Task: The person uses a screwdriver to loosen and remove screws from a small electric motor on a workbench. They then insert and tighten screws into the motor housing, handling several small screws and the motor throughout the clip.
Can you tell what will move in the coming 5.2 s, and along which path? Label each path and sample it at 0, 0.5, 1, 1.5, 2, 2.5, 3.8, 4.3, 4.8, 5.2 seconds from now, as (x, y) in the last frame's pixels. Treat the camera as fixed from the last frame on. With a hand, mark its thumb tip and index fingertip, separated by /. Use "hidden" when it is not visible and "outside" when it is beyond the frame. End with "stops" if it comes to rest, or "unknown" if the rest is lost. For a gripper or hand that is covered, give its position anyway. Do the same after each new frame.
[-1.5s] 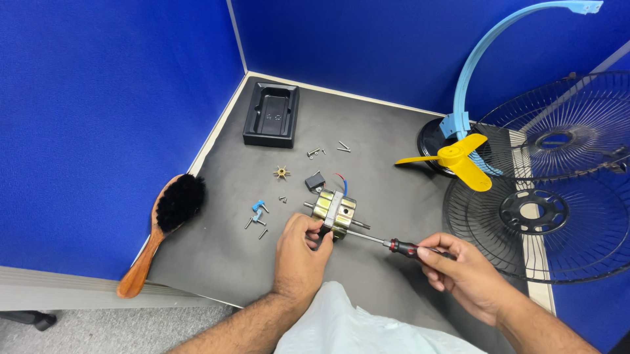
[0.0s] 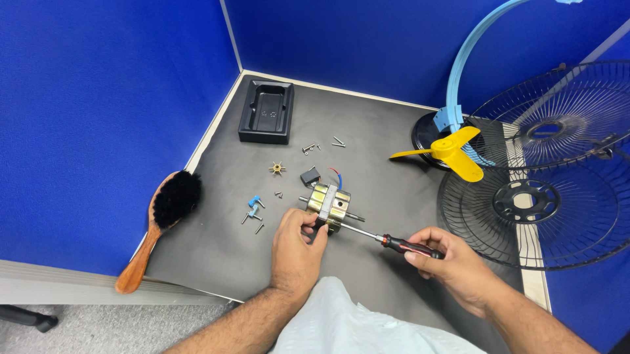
screwdriver with black and red handle: (389, 241) (388, 242) (387, 244) (387, 241) (390, 238) (393, 239) (395, 235) (396, 233) (392, 226) (390, 227)
left hand: (324, 229)/(316, 222) (325, 230)/(316, 221) (322, 214)/(317, 223) (318, 215)/(314, 219) (316, 215)/(308, 176) (319, 223)/(340, 184) (318, 223)/(337, 185) (315, 222)/(333, 185) (309, 221)/(328, 183) (308, 218)/(327, 183)
right hand: (410, 255)/(410, 248) (413, 252)/(411, 254) (405, 251)/(398, 253) (400, 255)/(402, 248) (407, 255)/(406, 243) (410, 256)/(411, 241) (422, 248)/(419, 235) (437, 216)/(426, 245) (427, 219)/(423, 225) (420, 229)/(420, 224)

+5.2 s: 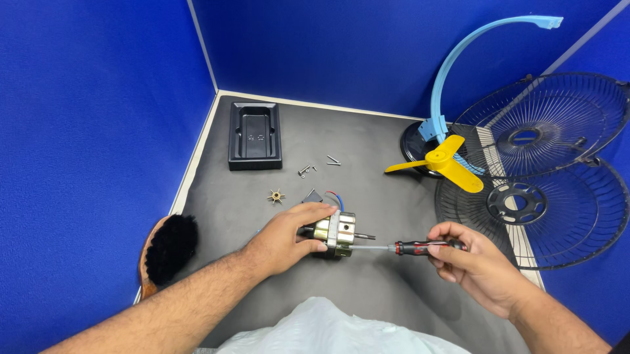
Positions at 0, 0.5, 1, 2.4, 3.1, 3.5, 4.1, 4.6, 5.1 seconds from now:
right hand: (434, 247)/(432, 241) (432, 254)/(431, 251) (426, 252)/(425, 252) (425, 268)/(425, 253) (424, 249)/(421, 258) (424, 255)/(423, 256) (429, 260)/(427, 254) (434, 245)/(428, 245) (425, 262)/(421, 241)

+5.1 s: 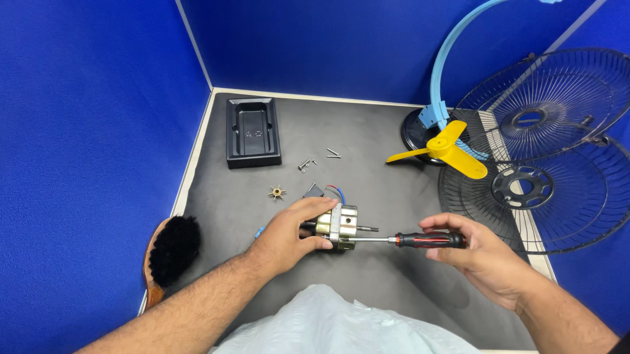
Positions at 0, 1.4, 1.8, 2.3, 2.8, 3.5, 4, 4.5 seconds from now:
right hand: (428, 251)/(423, 230) (434, 237)/(430, 243) (426, 243)/(429, 225) (434, 245)/(425, 231) (426, 239)/(427, 241) (427, 240)/(426, 240) (433, 248)/(429, 236) (441, 232)/(434, 218)

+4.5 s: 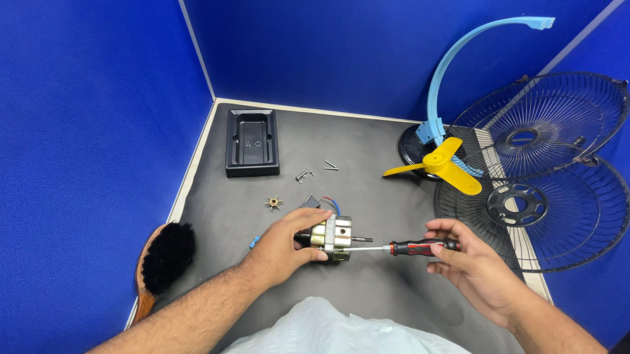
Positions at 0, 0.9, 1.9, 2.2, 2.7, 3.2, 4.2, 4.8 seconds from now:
right hand: (435, 243)/(428, 230) (428, 243)/(419, 250) (431, 231)/(428, 233) (427, 234)/(422, 243) (424, 231)/(426, 245) (426, 233)/(426, 243) (427, 224)/(425, 240) (426, 227)/(426, 236)

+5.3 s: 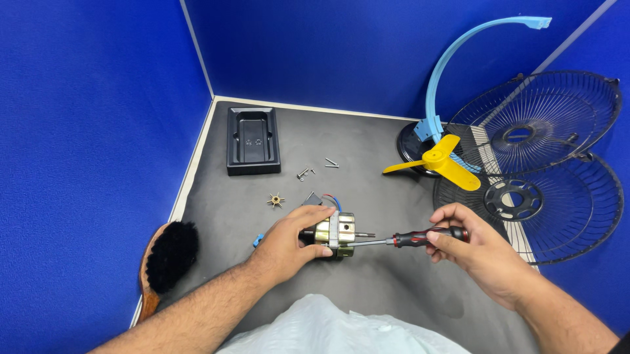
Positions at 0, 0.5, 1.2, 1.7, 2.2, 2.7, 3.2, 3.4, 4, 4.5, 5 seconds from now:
right hand: (434, 236)/(430, 224) (434, 231)/(425, 228) (417, 253)/(424, 247) (423, 249)/(422, 230) (434, 237)/(430, 240) (429, 220)/(442, 251) (431, 223)/(442, 245) (433, 220)/(447, 252) (448, 214)/(452, 249) (448, 211)/(452, 244) (454, 219)/(457, 246)

